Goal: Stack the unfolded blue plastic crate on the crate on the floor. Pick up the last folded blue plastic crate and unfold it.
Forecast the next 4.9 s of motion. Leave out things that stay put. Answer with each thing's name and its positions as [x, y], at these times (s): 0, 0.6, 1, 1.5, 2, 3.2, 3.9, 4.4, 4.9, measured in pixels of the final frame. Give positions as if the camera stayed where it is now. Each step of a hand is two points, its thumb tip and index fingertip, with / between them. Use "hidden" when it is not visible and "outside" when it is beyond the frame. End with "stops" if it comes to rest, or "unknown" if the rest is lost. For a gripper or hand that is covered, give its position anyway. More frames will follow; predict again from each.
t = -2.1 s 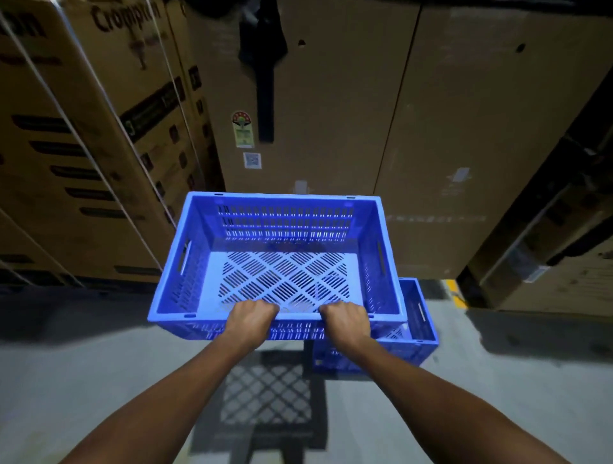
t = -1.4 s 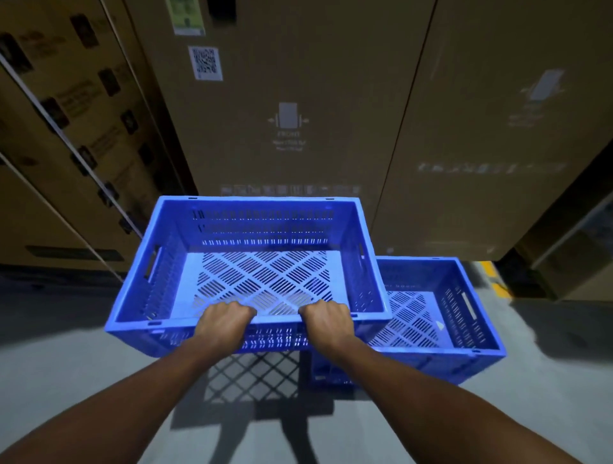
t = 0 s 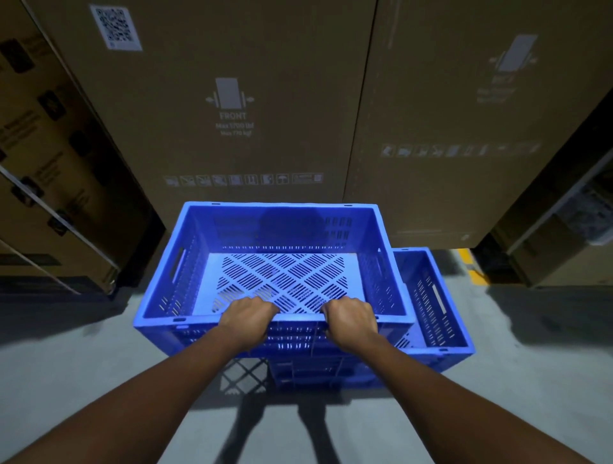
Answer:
blue plastic crate: [280, 275] [327, 273] [362, 273] [369, 276] [367, 285] [367, 285] [367, 285] [367, 285] hidden
left hand: [260, 322]/[270, 313] [315, 320]/[321, 317] [355, 318]/[360, 319] [395, 335]/[383, 305] [409, 303]/[395, 266] unknown
right hand: [331, 325]/[331, 322] [387, 325]/[388, 319] [428, 324]/[433, 318] [424, 333]/[421, 309] [420, 302]/[418, 275] unknown

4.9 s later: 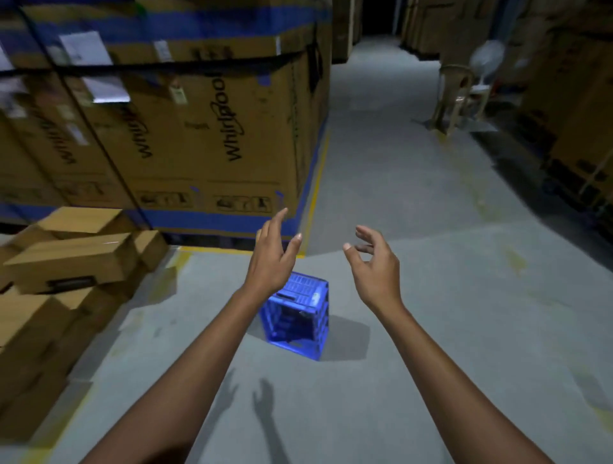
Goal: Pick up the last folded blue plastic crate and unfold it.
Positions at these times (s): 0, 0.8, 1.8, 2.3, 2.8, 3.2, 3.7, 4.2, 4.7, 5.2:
blue plastic crate: [296, 314] [296, 314] [296, 314] [290, 302] [289, 316] [274, 292] [258, 236] [278, 198] [365, 197] [460, 216]
left hand: [299, 234]/[285, 209] [239, 235]/[239, 227] [272, 286]/[278, 274] [291, 308]/[289, 294] [289, 301]/[287, 295] [274, 266]/[276, 264] [252, 195]/[253, 195] [288, 141]/[292, 144] [392, 110]/[396, 123] [522, 107]/[496, 125]
right hand: [347, 245]/[357, 228] [280, 251]/[290, 230] [285, 295]/[299, 274] [305, 313]/[302, 294] [280, 320]/[293, 312] [279, 267]/[290, 270] [284, 188]/[301, 179] [337, 142]/[335, 175] [457, 124]/[437, 153] [533, 128]/[517, 161]

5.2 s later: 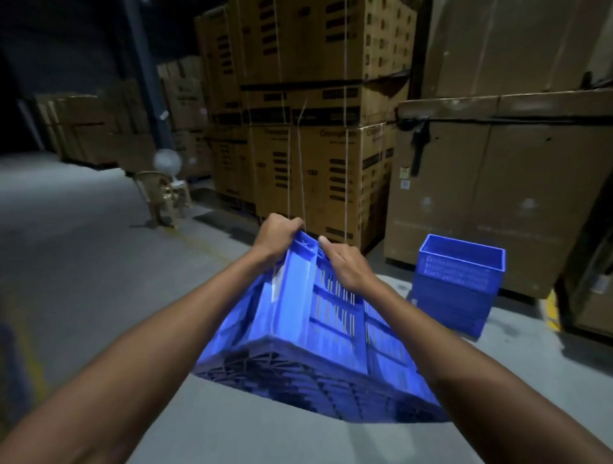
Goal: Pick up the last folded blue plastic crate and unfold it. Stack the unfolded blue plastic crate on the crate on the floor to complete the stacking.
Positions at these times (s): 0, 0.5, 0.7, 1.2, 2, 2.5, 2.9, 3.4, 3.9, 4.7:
blue plastic crate: [316, 335] [322, 256] [333, 243] [353, 243] [405, 219] [414, 198] [427, 199] [420, 210] [412, 222] [432, 226]
left hand: [301, 223]/[294, 244] [317, 202]/[307, 209] [325, 203]/[317, 209] [357, 211]/[349, 211] [401, 208]/[401, 204] [410, 196]/[411, 191] [417, 201]/[417, 198] [410, 216]/[410, 216] [404, 228]/[405, 229] [424, 232]/[425, 232]
right hand: [322, 237]/[322, 263] [332, 199]/[338, 218] [325, 190]/[334, 209] [353, 230]/[362, 235] [414, 212]/[425, 209] [423, 202]/[432, 200] [434, 202]/[440, 201] [427, 220]/[429, 219] [419, 230]/[422, 229] [440, 235]/[444, 234]

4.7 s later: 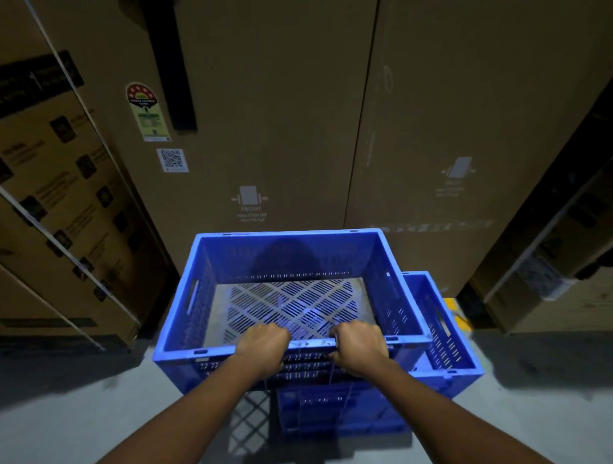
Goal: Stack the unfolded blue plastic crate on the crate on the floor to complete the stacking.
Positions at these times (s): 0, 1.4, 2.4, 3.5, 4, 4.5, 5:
blue plastic crate: [290, 304] [369, 300] [384, 298] [380, 304] stops
left hand: [275, 351]/[278, 346] [366, 342]/[365, 334] [385, 346]/[379, 334] [304, 304]/[290, 286] [330, 299]/[317, 283] [455, 298]/[435, 292] [453, 295]/[432, 288]
right hand: [327, 351]/[336, 339] [419, 338]/[417, 325] [419, 347]/[429, 330] [306, 327]/[309, 307] [332, 321]/[331, 309] [458, 307]/[455, 316] [455, 312]/[449, 318]

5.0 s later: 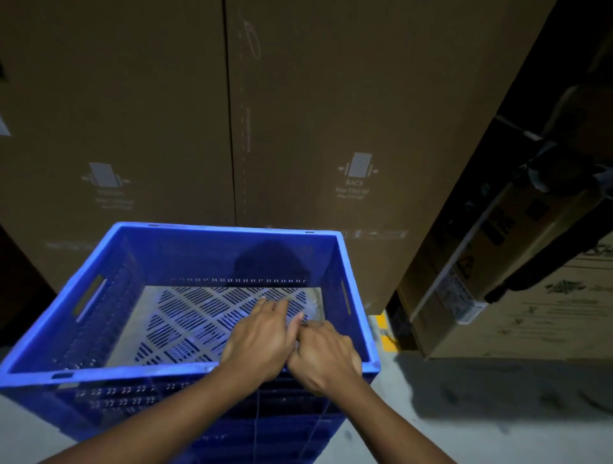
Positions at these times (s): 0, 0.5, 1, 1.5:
left hand: [300, 313]/[287, 303] [350, 320]/[337, 298] [353, 322]/[341, 306] [215, 338]/[199, 309]
right hand: [293, 336]/[297, 342] [351, 319]/[355, 284] [349, 322]/[358, 288] [223, 335]/[249, 309]

